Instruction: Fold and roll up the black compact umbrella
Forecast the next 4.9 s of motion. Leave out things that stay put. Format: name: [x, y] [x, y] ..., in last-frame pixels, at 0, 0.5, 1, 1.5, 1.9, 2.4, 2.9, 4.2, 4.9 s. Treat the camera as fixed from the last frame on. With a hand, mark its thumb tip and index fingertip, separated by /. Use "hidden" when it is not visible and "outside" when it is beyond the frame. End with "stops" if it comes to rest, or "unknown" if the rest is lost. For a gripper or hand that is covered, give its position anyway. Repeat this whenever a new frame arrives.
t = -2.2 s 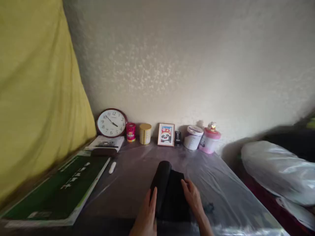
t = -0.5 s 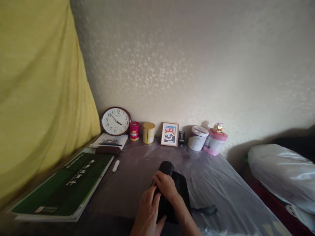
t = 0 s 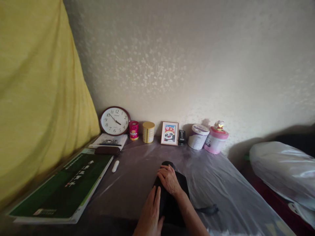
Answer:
right hand: [159, 173]/[155, 176] [188, 176]/[186, 174] [184, 186]/[185, 183] [173, 172]/[171, 172] [161, 171]/[162, 168] [158, 176]/[156, 179] [155, 184]/[151, 185] [178, 179]/[180, 176] [165, 173]/[166, 168]

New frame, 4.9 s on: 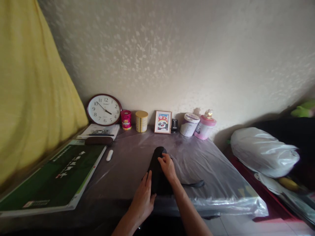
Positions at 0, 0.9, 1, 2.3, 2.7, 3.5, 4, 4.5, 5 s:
left hand: [150, 193]/[151, 171] [148, 193]/[149, 174] [147, 195]/[149, 174] [150, 191]/[149, 173] [149, 191]/[148, 172] [148, 189]/[145, 169] [147, 188]/[147, 171] stops
right hand: [160, 158]/[160, 154] [151, 167]/[147, 168] [153, 163]/[149, 165] [168, 163]/[169, 158] [162, 159]/[162, 155] [149, 169]/[145, 169] [150, 162]/[145, 162] [158, 149]/[156, 146] [167, 163]/[167, 160]

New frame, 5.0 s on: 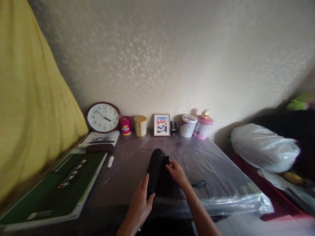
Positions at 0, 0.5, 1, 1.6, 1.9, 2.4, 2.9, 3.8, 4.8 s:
right hand: [168, 165]/[168, 163] [159, 167]/[160, 160] [152, 180]/[149, 176] [155, 182]/[148, 182] [150, 171]/[145, 167] [155, 153]/[152, 151] [166, 159]/[163, 158] unknown

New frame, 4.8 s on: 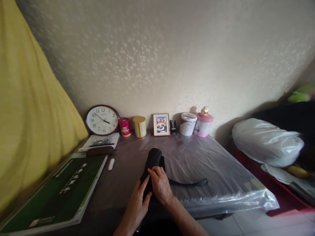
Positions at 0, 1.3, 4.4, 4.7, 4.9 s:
black compact umbrella: [153, 171] [152, 171] [162, 172] [164, 171] [164, 174]
right hand: [153, 175]/[147, 169] [163, 159]/[159, 157] [165, 174]/[166, 162] [164, 162]/[168, 155] [168, 163]/[167, 158]

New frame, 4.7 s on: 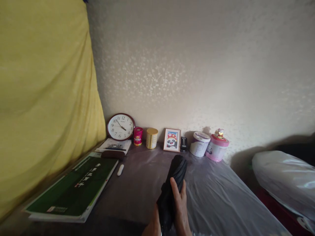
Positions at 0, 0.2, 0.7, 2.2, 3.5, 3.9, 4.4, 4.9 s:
black compact umbrella: [171, 190] [172, 193] [172, 195] [172, 192] [165, 191] stops
left hand: [166, 228]/[160, 202] [174, 235]/[169, 197] outside/[169, 196] outside/[160, 199] [155, 219]/[160, 190] [154, 218]/[161, 192] [154, 217]/[162, 194] [153, 221]/[156, 194]

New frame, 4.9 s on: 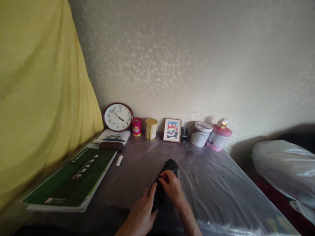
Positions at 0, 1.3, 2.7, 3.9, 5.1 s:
black compact umbrella: [163, 182] [162, 183] [161, 186] [167, 181] [177, 187]
left hand: [152, 209]/[156, 184] [145, 211]/[152, 184] [142, 206]/[142, 179] [158, 206]/[156, 202] [158, 215]/[162, 187]
right hand: [161, 178]/[161, 176] [188, 182]/[186, 179] [191, 188]/[185, 183] unknown

